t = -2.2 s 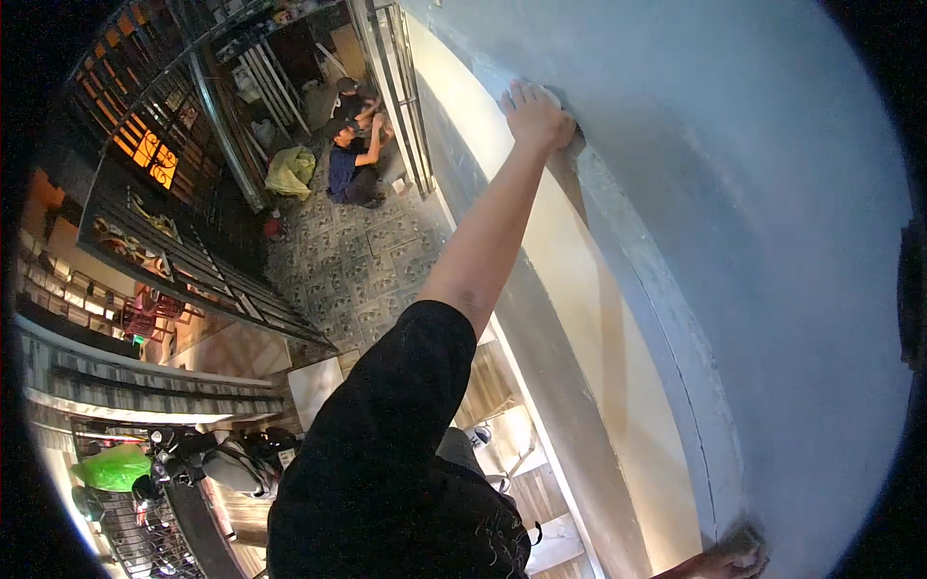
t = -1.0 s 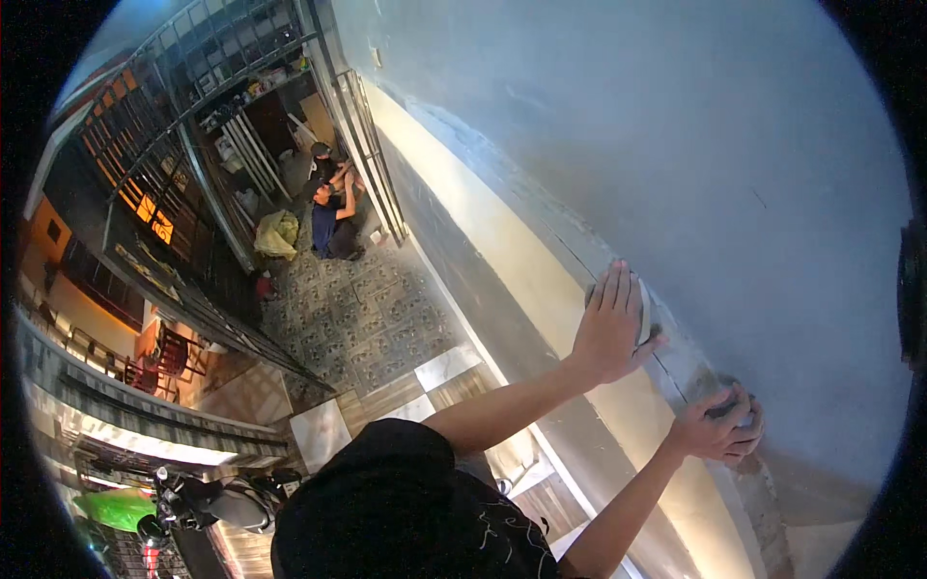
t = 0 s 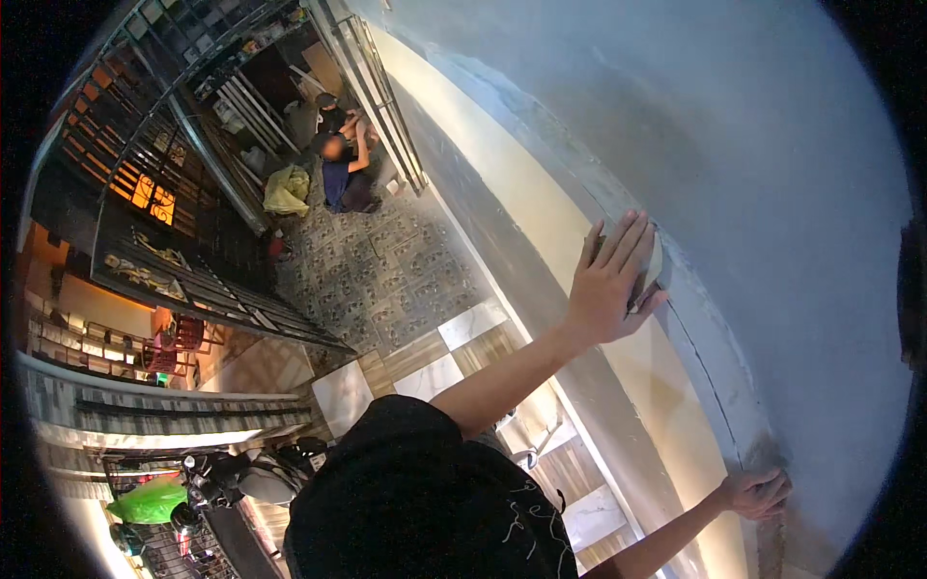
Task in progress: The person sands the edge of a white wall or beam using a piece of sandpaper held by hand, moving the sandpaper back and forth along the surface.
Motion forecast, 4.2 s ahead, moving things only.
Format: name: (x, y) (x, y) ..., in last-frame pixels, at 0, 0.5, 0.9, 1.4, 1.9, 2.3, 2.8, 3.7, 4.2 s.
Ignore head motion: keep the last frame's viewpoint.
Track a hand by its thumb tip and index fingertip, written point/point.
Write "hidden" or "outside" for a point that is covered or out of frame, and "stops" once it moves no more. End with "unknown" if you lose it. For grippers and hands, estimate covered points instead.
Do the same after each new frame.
folded sheet of sandpaper: (634, 263) (566, 159) (546, 120) (468, 72) (597, 177) (612, 210) (491, 82) (533, 112) (641, 239)
left hand: (662, 292)/(650, 228) (603, 171)/(562, 128) (597, 137)/(521, 88) (508, 72)/(455, 57) (643, 238)/(574, 142) (654, 261)/(593, 163) (542, 83)/(482, 66) (568, 131)/(509, 88) (674, 295)/(616, 183)
right hand: (779, 465)/(784, 468) (777, 479)/(778, 483) (774, 484)/(776, 484) (766, 488)/(768, 487) (765, 480)/(769, 481) (768, 480)/(764, 489) (764, 482)/(764, 482) (769, 474)/(762, 473) (768, 471)/(764, 473)

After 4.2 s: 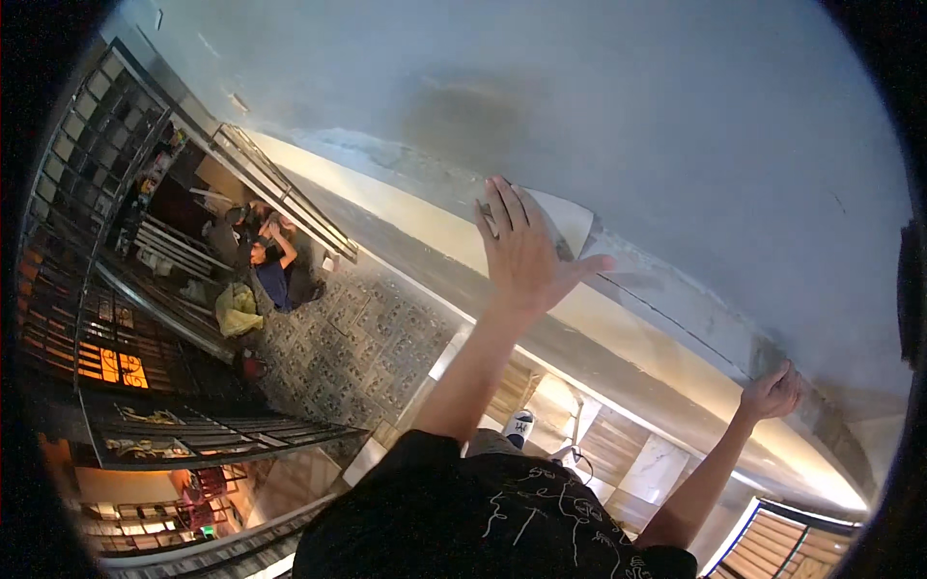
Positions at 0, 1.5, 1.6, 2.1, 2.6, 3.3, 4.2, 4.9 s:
folded sheet of sandpaper: (553, 224) (493, 211) (504, 223) (423, 181) (423, 176) (542, 260) (662, 315) (457, 183)
left hand: (608, 259)/(508, 185) (521, 248)/(489, 193) (513, 245)/(499, 206) (448, 199)/(427, 162) (436, 193)/(428, 161) (523, 291)/(533, 244) (677, 359)/(688, 313) (473, 197)/(469, 173)
right hand: (785, 359)/(783, 361) (787, 361)/(790, 361) (788, 365)/(791, 363) (788, 372)/(790, 370) (788, 376)/(787, 375) (785, 371)/(785, 364) (782, 367)/(769, 375) (763, 344)/(756, 352)

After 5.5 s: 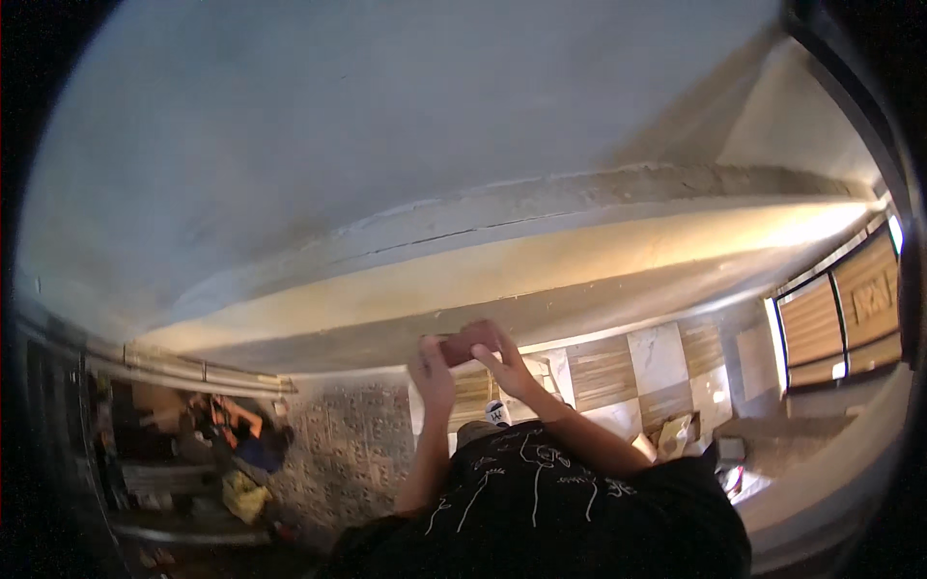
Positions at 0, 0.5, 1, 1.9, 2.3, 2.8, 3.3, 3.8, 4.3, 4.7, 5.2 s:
folded sheet of sandpaper: (463, 345) (589, 344) (626, 287) (579, 343) (594, 345) (614, 349) (617, 342) (624, 338) (601, 335) (582, 329) (544, 329)
left hand: (425, 341)/(436, 342) (478, 351)/(489, 368) (282, 285)/(249, 292) (356, 275)/(304, 257) (415, 254)/(378, 235) (348, 255)/(295, 272) (503, 209)/(438, 197) (635, 267)/(594, 235) (480, 250)/(435, 216) (404, 250)/(381, 229) (418, 242)/(391, 227)
right hand: (471, 348)/(474, 321) (607, 331)/(594, 331) (640, 289)/(633, 283) (586, 345)/(599, 350) (598, 346)/(610, 353) (616, 349)/(626, 354) (618, 342)/(622, 341) (626, 337)/(630, 337) (604, 337)/(611, 334) (588, 333)/(594, 331) (551, 334)/(554, 328)

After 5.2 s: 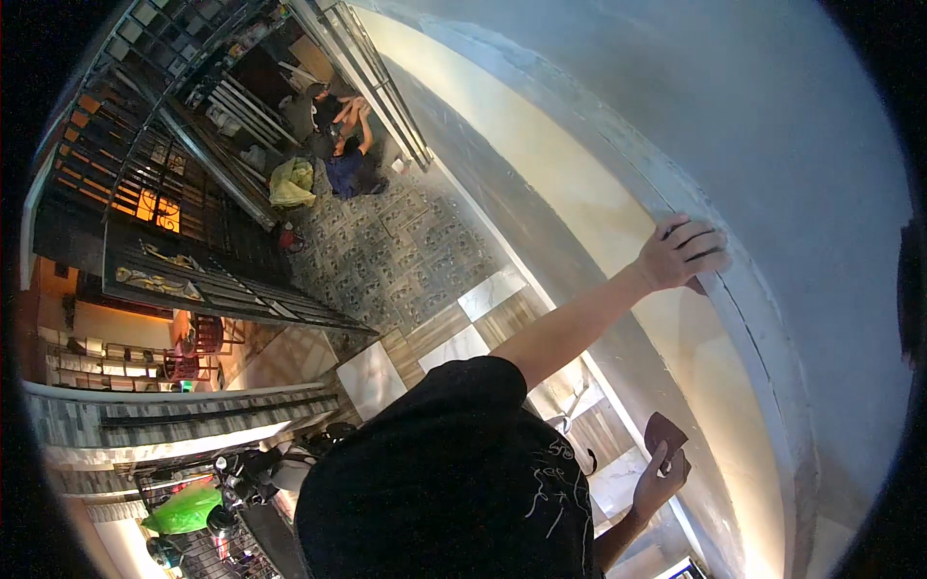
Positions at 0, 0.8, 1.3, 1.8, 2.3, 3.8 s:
folded sheet of sandpaper: (665, 436) (650, 433) (647, 432) (647, 432) (707, 501) (674, 452)
left hand: (715, 291)/(721, 258) (711, 302)/(727, 273) (713, 294)/(728, 275) (708, 303)/(728, 276) (710, 301)/(727, 275) (719, 319)/(728, 275)
right hand: (664, 445)/(668, 443) (651, 444)/(652, 447) (646, 442)/(649, 442) (647, 446)/(660, 440) (697, 521)/(786, 533) (667, 470)/(702, 440)

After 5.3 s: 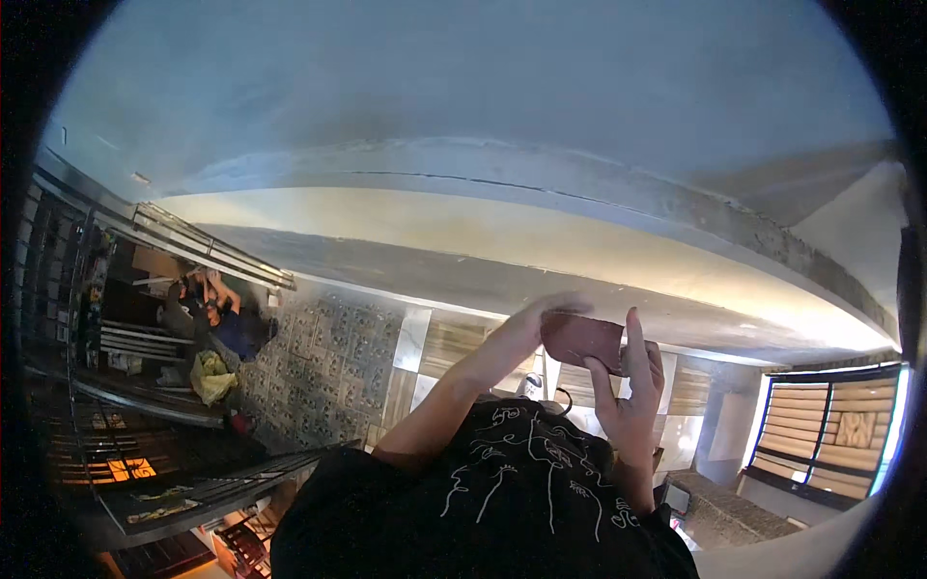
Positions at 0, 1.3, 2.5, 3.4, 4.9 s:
folded sheet of sandpaper: (584, 342) (600, 333) (656, 301) (628, 191) (543, 180)
left hand: (553, 308)/(579, 295) (572, 334)/(574, 335) (447, 221)/(409, 182) (284, 98)/(248, 112) (288, 104)/(254, 120)
right hand: (588, 364)/(630, 310) (610, 348)/(617, 331) (638, 308)/(651, 286) (620, 199)/(632, 176) (542, 195)/(545, 167)

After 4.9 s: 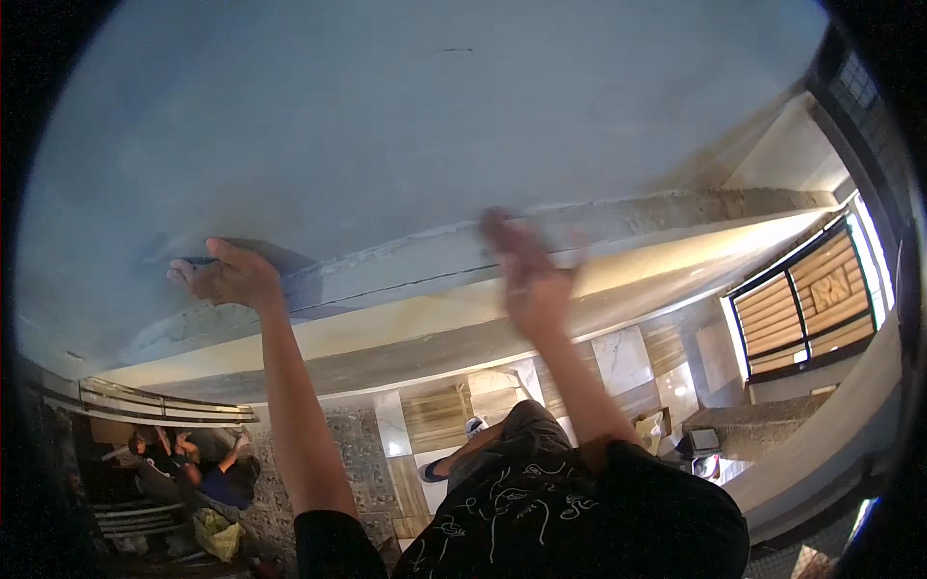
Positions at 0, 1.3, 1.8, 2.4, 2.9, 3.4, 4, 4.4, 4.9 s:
folded sheet of sandpaper: (510, 242) (532, 242) (477, 264) (631, 227) (638, 229) (654, 228) (561, 230) (594, 230) (571, 234)
left hand: (214, 240)/(177, 266) (234, 249)/(175, 265) (232, 252)/(173, 269) (230, 252)/(172, 276) (229, 255)/(169, 277) (229, 256)/(170, 279) (222, 258)/(170, 267) (228, 262)/(168, 278) (227, 263)/(167, 284)
right hand: (514, 256)/(508, 229) (550, 248)/(558, 222) (474, 282)/(472, 247) (633, 231)/(628, 208) (634, 235)/(635, 209) (650, 230)/(655, 205) (562, 244)/(566, 227) (580, 243)/(580, 217) (561, 249)/(554, 228)

